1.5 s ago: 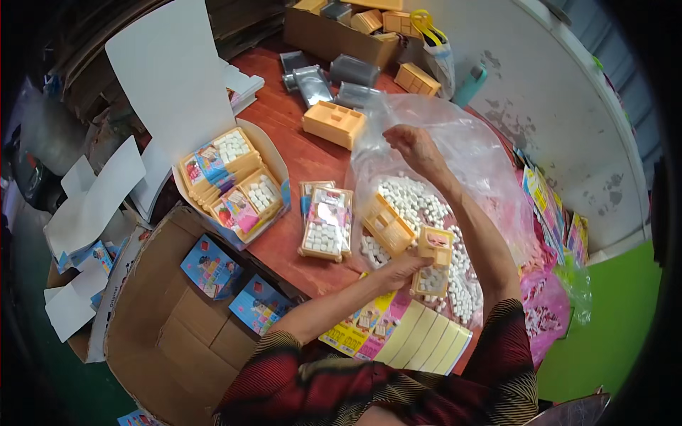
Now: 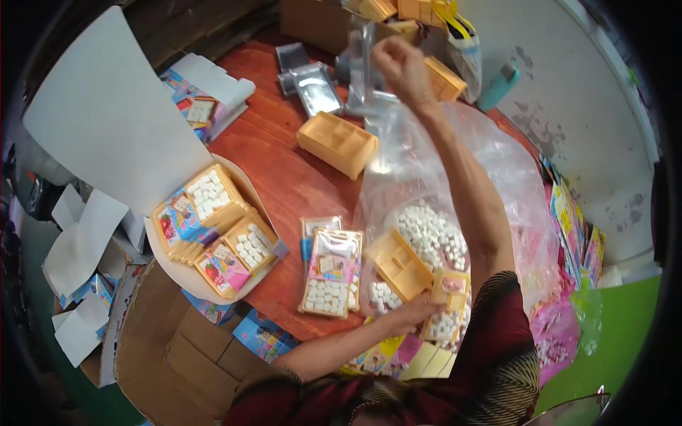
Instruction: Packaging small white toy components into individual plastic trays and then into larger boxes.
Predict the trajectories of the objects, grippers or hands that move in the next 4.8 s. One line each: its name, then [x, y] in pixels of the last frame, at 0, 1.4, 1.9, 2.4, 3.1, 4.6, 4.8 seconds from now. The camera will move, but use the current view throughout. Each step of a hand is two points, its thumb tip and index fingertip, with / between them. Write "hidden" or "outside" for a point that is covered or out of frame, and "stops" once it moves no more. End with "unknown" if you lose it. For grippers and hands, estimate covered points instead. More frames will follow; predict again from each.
yellow tray of white pieces: [447, 307] [429, 295] [434, 296] [446, 294] [448, 317] [402, 331] [376, 313]
stack of clear plastic lids: [362, 62] [476, 253] [490, 256] [497, 271] stops
clear plastic lid: hidden hidden hidden [537, 306] [449, 318] [402, 331] [376, 313]
left hand: [451, 306]/[455, 297] [429, 297]/[434, 278] [436, 298]/[439, 280] [440, 281]/[453, 279] [456, 323]/[461, 305] [405, 328]/[410, 314] [380, 315]/[384, 298]
right hand: [379, 53]/[379, 57] [471, 265]/[471, 265] [495, 254]/[497, 254] [550, 295]/[546, 303] [469, 312]/[464, 315] [419, 337]/[413, 339] [447, 336]/[447, 331]

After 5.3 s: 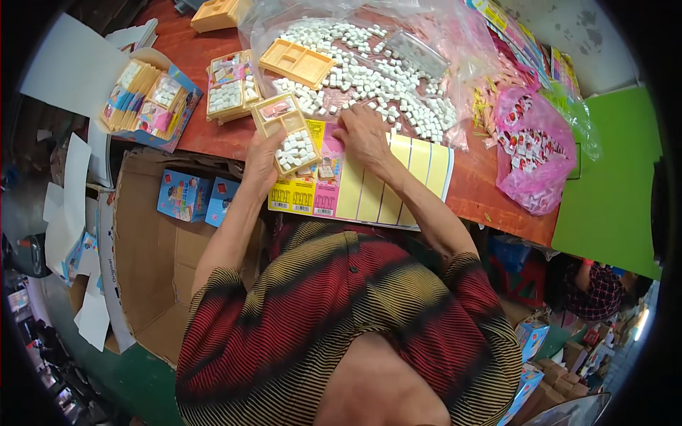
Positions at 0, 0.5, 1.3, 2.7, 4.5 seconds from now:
yellow tray of white pieces: [286, 134] [292, 142] [290, 146] [298, 134] [329, 128]
clear plastic lid: [286, 134] [292, 142] [290, 146] [298, 134] [329, 128]
pink sticker label: [328, 170] [328, 170] [328, 170] [341, 180] [316, 121]
left hand: [287, 129]/[285, 115] [295, 139]/[294, 125] [290, 141]/[292, 130] [299, 133]/[304, 119] [323, 118]/[329, 108]
right hand: [337, 133]/[344, 125] [346, 147]/[344, 138] [345, 159]/[345, 154] [351, 144]/[347, 137] [379, 90]/[386, 84]

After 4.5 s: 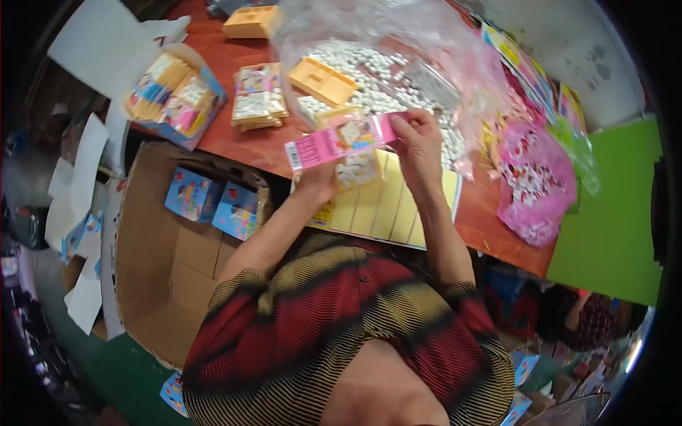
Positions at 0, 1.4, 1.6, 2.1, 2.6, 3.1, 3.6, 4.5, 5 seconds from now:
yellow tray of white pieces: [350, 149] [357, 144] [362, 150] [374, 148] [338, 154] [283, 135] [264, 90] [278, 96] [272, 102]
clear plastic lid: [350, 149] [357, 144] [362, 150] [374, 148] [338, 154] [283, 135] [264, 90] [278, 96] [272, 102]
pink sticker label: [343, 141] [347, 157] [346, 151] [364, 135] [337, 152] [283, 132] [263, 85] [276, 89] [271, 95]
left hand: [346, 138]/[352, 130] [358, 160]/[355, 135] [355, 155]/[359, 138] [361, 154]/[348, 131] [335, 155]/[341, 147] [281, 130]/[287, 120] [263, 82]/[263, 84] [278, 91]/[246, 89] [270, 88]/[267, 86]
right hand: [402, 120]/[409, 114] [375, 148]/[373, 144] [376, 153]/[368, 154] [387, 147]/[376, 149] [351, 157]/[343, 155] [294, 131]/[288, 131] [288, 89]/[298, 95] [276, 81]/[278, 91] [272, 96]/[273, 94]

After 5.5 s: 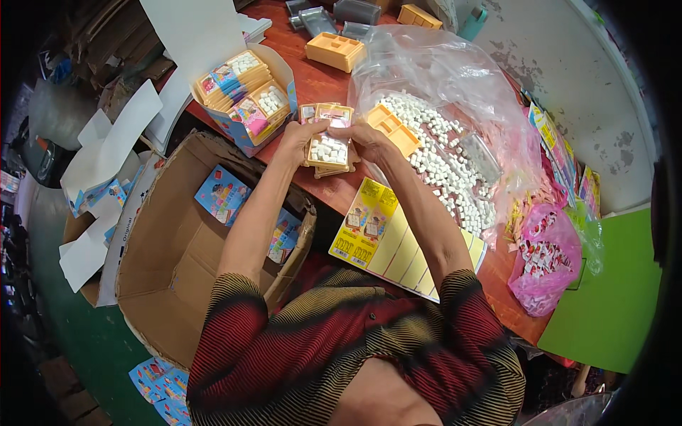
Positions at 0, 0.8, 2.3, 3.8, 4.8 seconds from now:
yellow tray of white pieces: [331, 135] [342, 144] [354, 182] [349, 169] [348, 181]
stack of labelled yellow trays: [329, 141] [335, 116] [352, 154] [346, 143] [344, 158]
left hand: [330, 124]/[329, 121] [352, 159]/[310, 111] [363, 197]/[328, 133] [355, 185]/[334, 131] [352, 197]/[330, 147]
right hand: [331, 133]/[328, 124] [340, 162]/[351, 106] [347, 196]/[366, 134] [349, 185]/[372, 127] [348, 196]/[351, 143]

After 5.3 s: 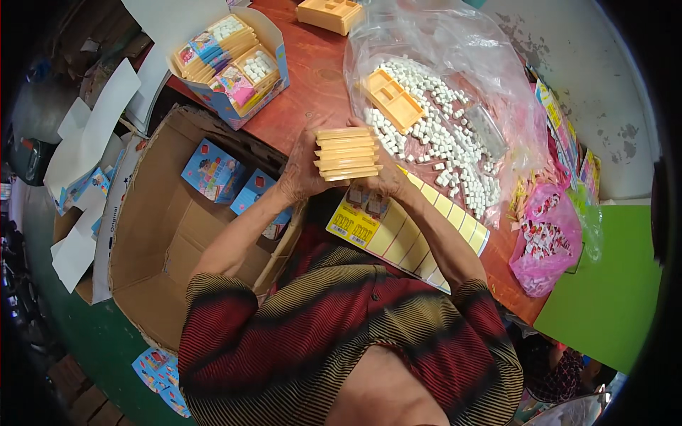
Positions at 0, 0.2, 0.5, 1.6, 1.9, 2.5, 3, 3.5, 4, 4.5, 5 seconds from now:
yellow tray of white pieces: [351, 175] [352, 170] [356, 169] [250, 41] [234, 50] [230, 55] [225, 50] [221, 59] [220, 59] [218, 63] [219, 65]
pink sticker label: hidden hidden hidden [233, 50] [221, 58] [219, 64] [212, 64] [218, 63] stops
stack of labelled yellow trays: [347, 152] [348, 146] [353, 146] [256, 32] [237, 49] [233, 55] [230, 52] [225, 67] [225, 66] [223, 70] [224, 72]
left hand: [352, 184]/[332, 129] [358, 184]/[330, 122] [358, 177]/[336, 122] [249, 42]/[281, 26] [226, 49]/[260, 37] [225, 58]/[257, 47] [230, 65]/[267, 55] [197, 84]/[172, 87] [231, 89]/[214, 86] [305, 77]/[295, 67] [305, 76]/[295, 58]
right hand: [350, 169]/[353, 124] [357, 158]/[346, 125] [364, 140]/[359, 119] [290, 26]/outside [253, 34]/[284, 8] [250, 43]/[256, 20] [234, 48]/[232, 30] [234, 26]/[258, 13] [236, 32]/[251, 14] [233, 30]/[251, 19] [235, 29]/[234, 21]

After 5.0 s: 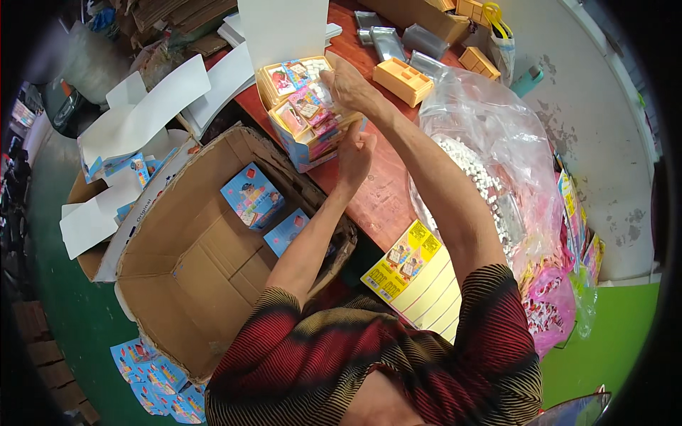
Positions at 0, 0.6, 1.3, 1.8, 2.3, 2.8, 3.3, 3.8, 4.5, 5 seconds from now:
yellow tray of white pieces: [306, 106] [305, 106] [315, 109] [318, 108] [341, 116] [381, 154] [391, 158] stops
pink sticker label: [306, 106] [305, 104] [313, 110] [320, 107] [335, 117] [381, 152] hidden hidden hidden hidden
stack of labelled yellow trays: [310, 116] [310, 116] [316, 121] [321, 120] [342, 131] [378, 167] [381, 172] stops
blue display box with white lid: [308, 114] [308, 114] [308, 114] [308, 114] [334, 121] [375, 151] stops
left hand: [372, 139]/[367, 118] [371, 138]/[369, 118] [368, 145]/[364, 137] [290, 118]/[265, 105] [297, 109]/[300, 103] [345, 134]/[341, 119] [339, 124]/[333, 113] [351, 115]/[341, 101] [370, 144]/[366, 114] [369, 148]/[360, 119]
right hand: [322, 73]/[320, 62] [323, 72]/[322, 64] [323, 101]/[340, 88] [340, 87]/[346, 71] [380, 109]/[383, 120] [401, 136]/[413, 117] [346, 135]/[354, 106] [343, 134]/[344, 112] [379, 130]/[387, 113] [375, 133]/[381, 113]

